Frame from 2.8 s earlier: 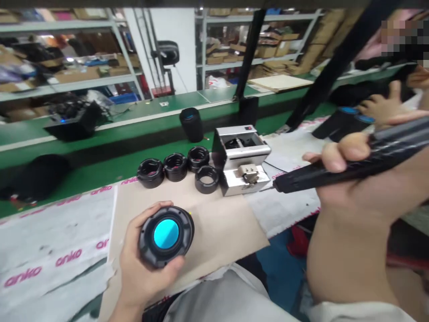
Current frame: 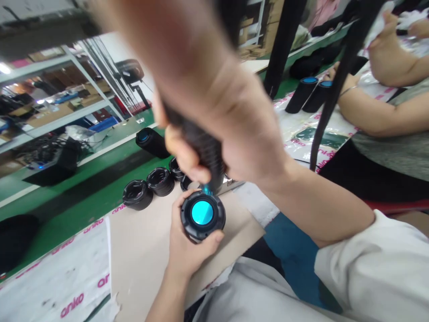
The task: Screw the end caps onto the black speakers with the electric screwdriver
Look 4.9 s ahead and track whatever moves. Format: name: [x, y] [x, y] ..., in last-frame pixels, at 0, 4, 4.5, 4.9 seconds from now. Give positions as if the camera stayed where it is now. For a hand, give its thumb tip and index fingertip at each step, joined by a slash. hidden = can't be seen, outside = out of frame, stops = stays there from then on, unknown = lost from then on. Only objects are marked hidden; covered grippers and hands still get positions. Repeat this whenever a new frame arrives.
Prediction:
black electric screwdriver: [198, 134] hidden hidden [254, 68]
black speaker with blue end: [202, 215] [199, 227] [200, 224] [201, 222]
left hand: [224, 227]/[193, 192] [208, 219]/[184, 207] unknown

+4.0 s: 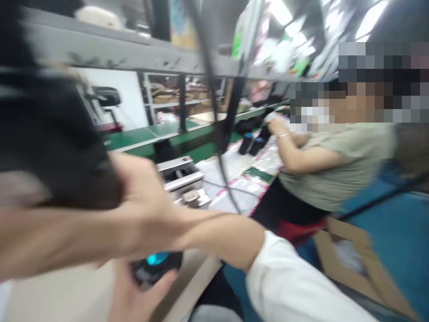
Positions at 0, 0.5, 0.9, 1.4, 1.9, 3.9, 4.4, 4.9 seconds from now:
black electric screwdriver: hidden hidden [203, 136] [221, 157] [203, 161] hidden hidden [242, 209]
black speaker with blue end: [156, 265] [158, 261] [159, 258] [161, 254] [161, 252] [164, 260] outside outside
black speaker with blue end: hidden hidden [54, 192] [54, 192] [54, 192] [54, 192] [54, 192] [13, 196]

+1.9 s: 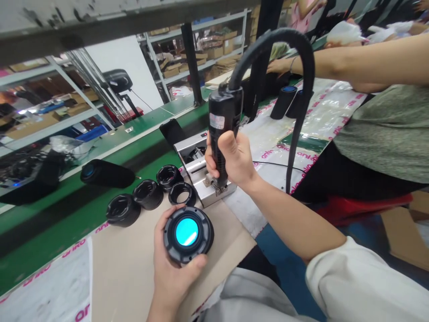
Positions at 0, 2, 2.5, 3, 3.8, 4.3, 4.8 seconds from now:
black electric screwdriver: [223, 134] hidden hidden [281, 191] [180, 198] [198, 193] [167, 264]
black speaker with blue end: [188, 234] [192, 241] [31, 238] [14, 246] outside stops
black speaker with blue end: [107, 174] [107, 174] [107, 174] [75, 183] [168, 250] [175, 243] [180, 239]
left hand: [207, 251]/[175, 210] [210, 288]/[169, 217] [41, 203]/[33, 204] [72, 176]/[9, 175] [171, 285]/[132, 236] [175, 288]/[132, 236] [204, 253]/[174, 224]

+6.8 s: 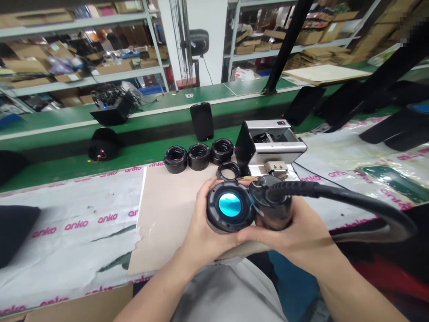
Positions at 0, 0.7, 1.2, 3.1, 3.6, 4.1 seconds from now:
black electric screwdriver: [271, 204] [259, 196] [254, 192] hidden hidden outside
black speaker with blue end: [230, 207] [228, 207] [228, 206] [249, 197] stops
black ring end cap: [230, 206] [227, 206] [229, 205] [255, 194] stops
left hand: [255, 239]/[214, 179] [257, 241]/[216, 177] [258, 244]/[221, 181] [268, 216]/[246, 171] stops
right hand: [232, 231]/[240, 183] [234, 223]/[243, 189] [236, 221]/[234, 187] unknown

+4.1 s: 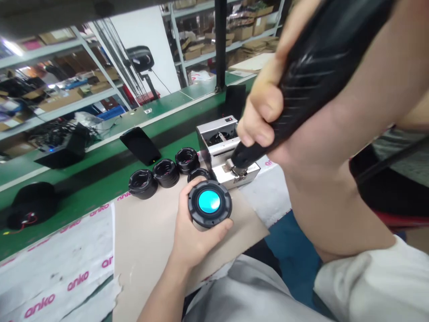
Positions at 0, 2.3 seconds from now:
black electric screwdriver: [312, 80] [337, 56]

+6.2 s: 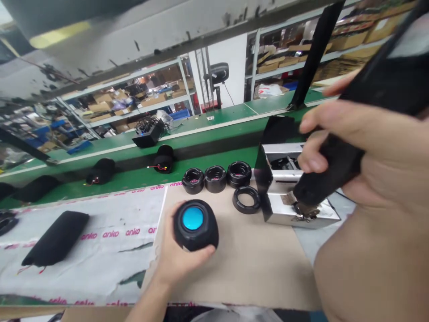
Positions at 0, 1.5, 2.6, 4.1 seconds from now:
black electric screwdriver: [362, 125] hidden [237, 234] hidden
black speaker with blue end: [195, 225] [173, 248] [167, 250] [254, 238]
black ring end cap: [247, 199] [210, 230] [210, 233] [238, 232]
left hand: [211, 242]/[182, 205] [219, 272]/[194, 203] [224, 273]/[192, 206] [258, 263]/[232, 209]

